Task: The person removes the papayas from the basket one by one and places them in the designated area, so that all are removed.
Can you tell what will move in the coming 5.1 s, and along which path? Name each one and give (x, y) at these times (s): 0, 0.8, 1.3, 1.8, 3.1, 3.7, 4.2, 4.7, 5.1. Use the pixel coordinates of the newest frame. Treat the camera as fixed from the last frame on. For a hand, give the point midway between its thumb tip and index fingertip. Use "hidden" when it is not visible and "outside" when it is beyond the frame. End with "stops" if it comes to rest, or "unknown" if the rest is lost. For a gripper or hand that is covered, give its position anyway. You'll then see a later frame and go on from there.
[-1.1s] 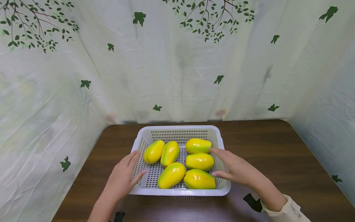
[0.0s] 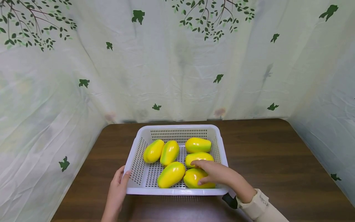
yellow-green papaya: (199, 179) (197, 177) (200, 167) (219, 149) (235, 151) stops
right hand: (189, 174) (191, 174) (196, 166) (217, 149) (228, 146) (227, 144) (217, 142) (197, 151) (192, 155)

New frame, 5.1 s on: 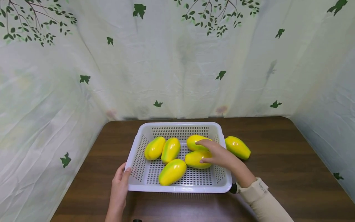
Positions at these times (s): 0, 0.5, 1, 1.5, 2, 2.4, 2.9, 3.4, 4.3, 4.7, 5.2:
yellow-green papaya: (199, 160) (199, 160) (198, 159) (196, 154) (202, 147) (220, 143) (236, 146) (243, 155) (239, 162) (243, 161) (243, 161)
right hand: (193, 153) (192, 156) (193, 158) (193, 154) (201, 150) (219, 147) (236, 149) (242, 156) (236, 161) (236, 159) (234, 148)

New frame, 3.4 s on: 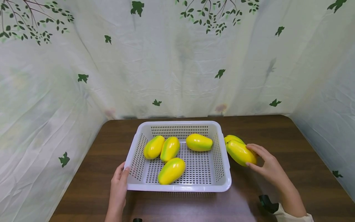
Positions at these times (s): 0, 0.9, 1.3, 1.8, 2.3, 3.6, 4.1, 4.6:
yellow-green papaya: (242, 154) (238, 161) (242, 160) stops
right hand: (241, 155) (235, 160) (235, 157) (233, 147) unknown

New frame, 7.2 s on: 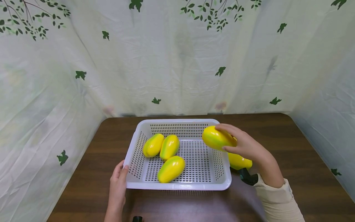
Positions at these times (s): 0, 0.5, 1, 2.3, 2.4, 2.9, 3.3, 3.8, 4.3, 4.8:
yellow-green papaya: (219, 139) (236, 150) (247, 164) (241, 180) (241, 182) (237, 187) stops
right hand: (215, 138) (230, 150) (241, 163) (230, 177) (231, 177) (233, 170) (228, 159) (210, 145) (188, 142) (173, 149)

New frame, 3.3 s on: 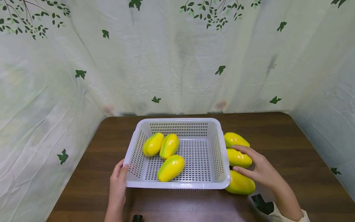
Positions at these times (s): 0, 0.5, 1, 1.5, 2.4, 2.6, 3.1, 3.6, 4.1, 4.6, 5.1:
yellow-green papaya: (171, 168) (171, 168) (171, 168) (171, 168) (171, 168) (171, 168) (172, 165) (173, 156) (180, 145) (201, 133) (232, 131)
right hand: (227, 158) (209, 144) (187, 140) (173, 148) (169, 161) (169, 162) (170, 160) (174, 152) (182, 142) (206, 132) (236, 132)

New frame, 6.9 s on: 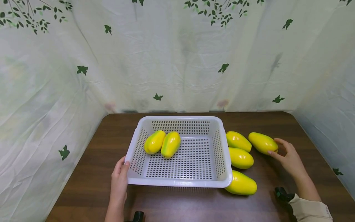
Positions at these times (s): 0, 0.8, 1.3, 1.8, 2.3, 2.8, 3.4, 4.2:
right hand: (267, 144) (248, 130) (224, 123) (199, 120) (176, 128) (167, 137) (167, 141) (171, 136)

